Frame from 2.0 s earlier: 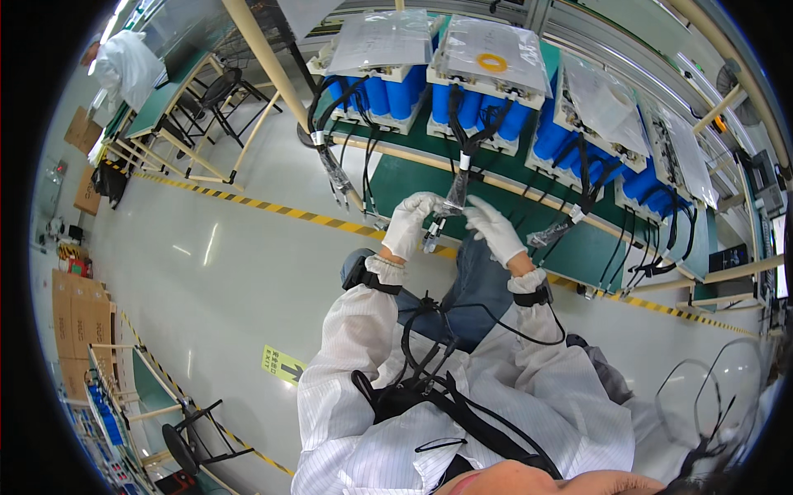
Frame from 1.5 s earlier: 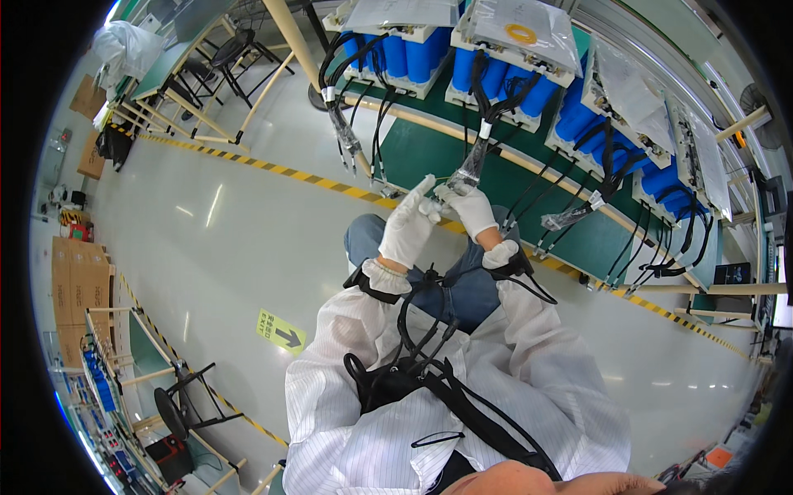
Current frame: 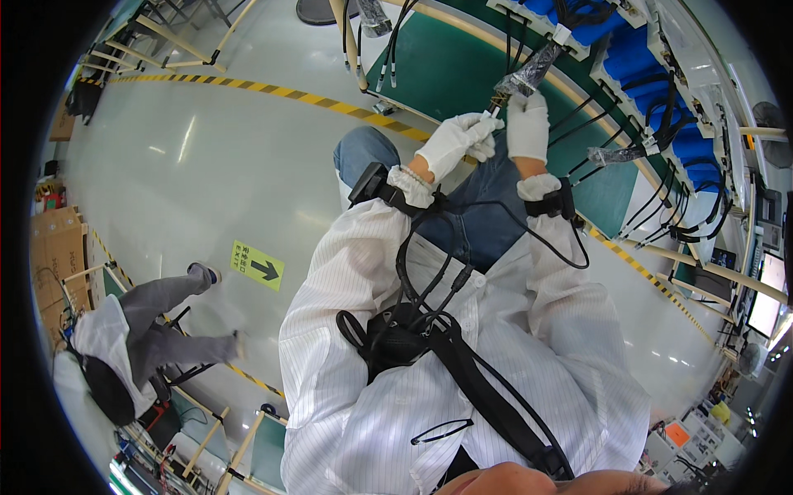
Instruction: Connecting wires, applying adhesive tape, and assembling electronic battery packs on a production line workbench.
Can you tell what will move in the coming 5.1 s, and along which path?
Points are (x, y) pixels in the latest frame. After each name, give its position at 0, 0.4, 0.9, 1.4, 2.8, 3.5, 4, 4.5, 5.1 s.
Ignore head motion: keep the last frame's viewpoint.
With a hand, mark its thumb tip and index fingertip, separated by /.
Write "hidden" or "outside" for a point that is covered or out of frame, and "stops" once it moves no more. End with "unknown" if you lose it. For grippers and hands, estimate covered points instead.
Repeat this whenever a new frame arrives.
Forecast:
thin black wire bundle with connectors: (498, 105) (490, 105) (494, 110) (487, 106) (486, 82) stops
thin black wire bundle with connectors: (387, 71) (387, 71) (387, 71) (387, 71) (387, 71) (387, 71) (390, 69) (380, 66) (364, 63)
left hand: (488, 121)/(498, 127) (485, 120)/(489, 136) (494, 100)/(502, 105) (489, 102)/(497, 108) (374, 94)/(381, 99) (382, 103)/(389, 107) (362, 28)/(360, 21) (359, 37)/(358, 30) (371, 101)/(376, 93)
right hand: (514, 102)/(512, 92) (496, 89)/(495, 78) outside outside (424, 78)/(411, 97) (410, 99)/(395, 98) (402, 50)/(415, 35) (380, 55)/(380, 60) (371, 37)/(363, 53)

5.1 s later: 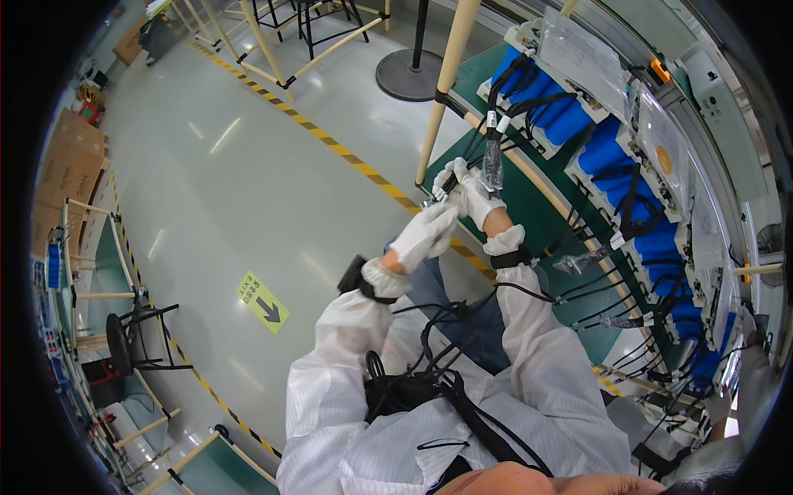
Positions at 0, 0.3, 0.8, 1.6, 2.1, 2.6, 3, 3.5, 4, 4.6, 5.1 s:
yellow rubber band: hidden (433, 177) hidden hidden (453, 175) (453, 175) (453, 175) (453, 168) (448, 174) (447, 180) hidden
left hand: (444, 222)/(448, 213) (380, 199)/(391, 202) (443, 182)/(454, 165) (423, 161)/(430, 163) (435, 175)/(441, 165) (421, 185)/(433, 178) (439, 166)/(445, 165) (447, 164)/(452, 165) (409, 180)/(434, 172) (408, 188)/(418, 185) (456, 179)/(461, 171)
right hand: (459, 159)/(447, 170) (458, 163)/(455, 174) (459, 178)/(452, 179) (461, 186)/(457, 181) (441, 183)/(440, 188) (451, 188)/(450, 182) (456, 192)/(456, 190) (508, 178)/(505, 167) (449, 180)/(443, 185) (445, 187)/(438, 180) (493, 189)/(502, 173)

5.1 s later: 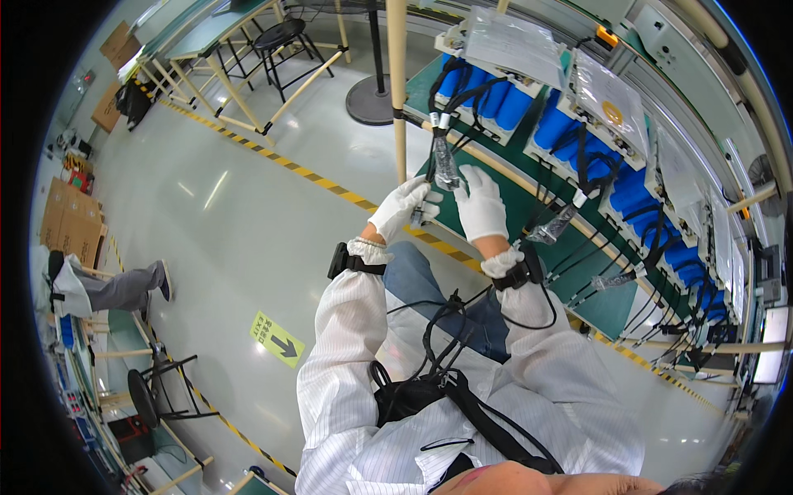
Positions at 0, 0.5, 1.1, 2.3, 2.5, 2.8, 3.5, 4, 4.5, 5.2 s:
left hand: (426, 187)/(432, 179) (431, 222)/(427, 208) (706, 425)/(710, 414) (536, 472)/(546, 467) (497, 475)/(509, 469) (622, 336)/(623, 327) (630, 266)/(635, 265) (609, 256)/(613, 255) (588, 328)/(589, 331) (518, 234)/(518, 225)
right hand: (462, 188)/(467, 171) (640, 168)/(642, 153) (612, 96)/(613, 103) (613, 96)/(617, 89) (612, 100)/(617, 86) (616, 94)/(619, 85) (624, 90)/(624, 86) (630, 90)/(627, 86) (537, 92)/(544, 96) (431, 68)/(425, 77)

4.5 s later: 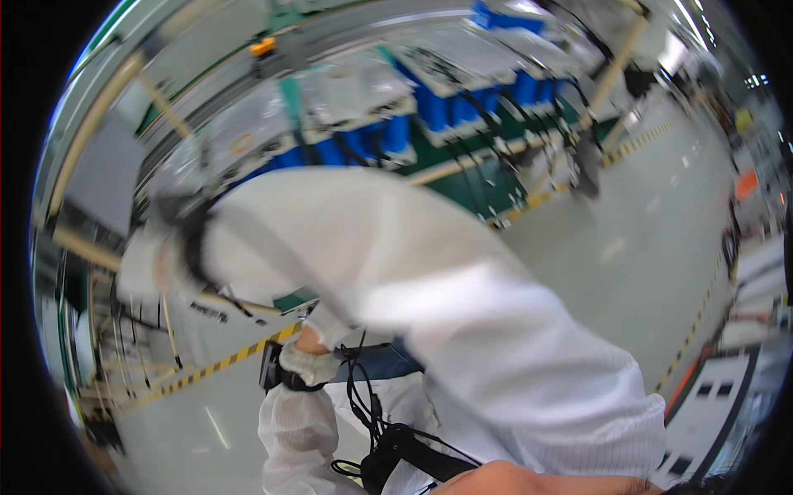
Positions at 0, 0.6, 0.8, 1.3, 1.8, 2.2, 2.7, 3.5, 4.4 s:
small bunch of yellow rubber bands: hidden hidden hidden hidden (378, 295) (404, 271) (385, 276) (390, 279) (355, 233)
yellow rubber band: hidden hidden hidden hidden hidden hidden hidden (376, 276) (333, 288)
left hand: (377, 298)/(390, 292) (274, 313)/(278, 300) (245, 309)/(251, 293) (209, 352)/(211, 317) (364, 297)/(368, 298) (389, 285)/(395, 286) (371, 283)/(376, 282) (360, 277)/(365, 273) (322, 280)/(326, 273)
right hand: (156, 280)/(162, 270) (126, 366)/(132, 364) (114, 357)/(118, 353) (159, 356)/(157, 351) (381, 297)/(377, 296) (407, 271)/(392, 265) (393, 277)/(389, 274) (395, 276)/(389, 280) (372, 216)/(370, 223)

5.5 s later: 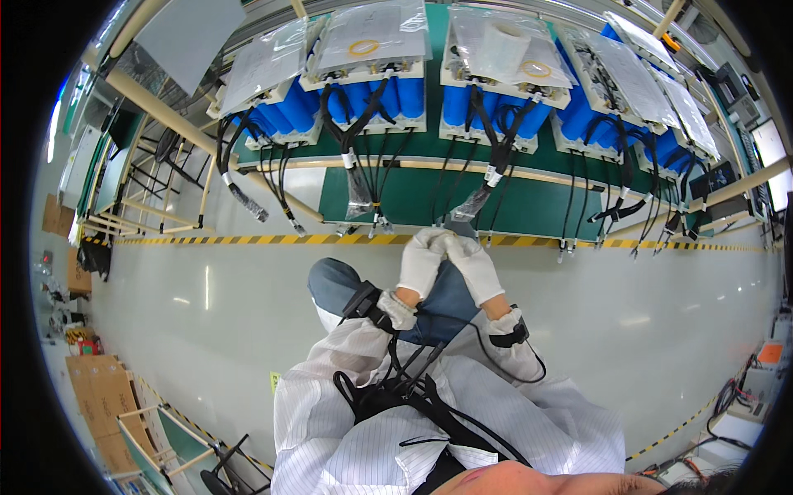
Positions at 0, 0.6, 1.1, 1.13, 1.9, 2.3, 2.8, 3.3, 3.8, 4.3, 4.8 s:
thin black wire bundle with connectors: (440, 220) (440, 220) (466, 241) (467, 242) (467, 230) (478, 251) (476, 220) (470, 227) (467, 244) (467, 248) (467, 226)
left hand: (444, 237)/(447, 233) (442, 224)/(440, 216) (480, 207)/(481, 193) (479, 208)/(481, 194) (475, 248)/(483, 247) (455, 266)/(452, 279) (462, 207)/(474, 217) (467, 231)/(480, 217) (458, 223)/(464, 226) (472, 219)/(481, 219) (461, 227)/(471, 208)
right hand: (449, 246)/(446, 245) (527, 220)/(536, 202) (483, 210)/(479, 208) (482, 210)/(478, 208) (475, 206)/(470, 216) (485, 207)/(480, 217) (485, 211)/(482, 206) (480, 221)/(474, 207) (483, 223)/(479, 210) (511, 209)/(507, 205) (476, 221)/(470, 215)

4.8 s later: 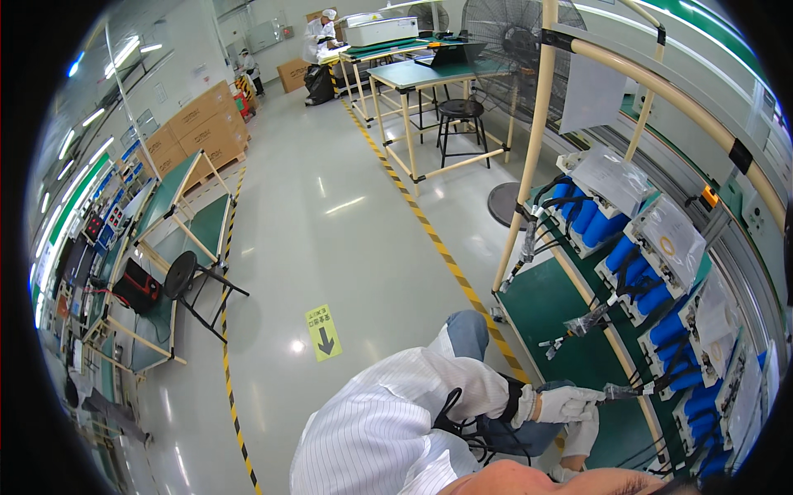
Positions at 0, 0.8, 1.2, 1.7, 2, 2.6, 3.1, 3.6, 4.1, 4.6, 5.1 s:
thin black wire bundle with connectors: (591, 402) (572, 390) (570, 400) (585, 402) (581, 403) (581, 406) stops
left hand: (588, 399)/(603, 395) (576, 375)/(575, 380) (590, 387)/(588, 392) (576, 397)/(587, 402) (571, 403)/(575, 407) (591, 388)/(594, 400) (577, 420)/(566, 431) (572, 459)/(570, 447) (569, 457)/(556, 453) (565, 317)/(577, 351) (572, 387)/(569, 399)
right hand: (587, 406)/(586, 399) (582, 392)/(584, 386) (579, 399)/(580, 393) (583, 410)/(583, 400) (573, 407)/(582, 404) (586, 409)/(596, 398) (601, 401)/(595, 396) (619, 439)/(623, 423) (651, 441)/(658, 420) (685, 443)/(699, 438) (655, 485)/(663, 475)

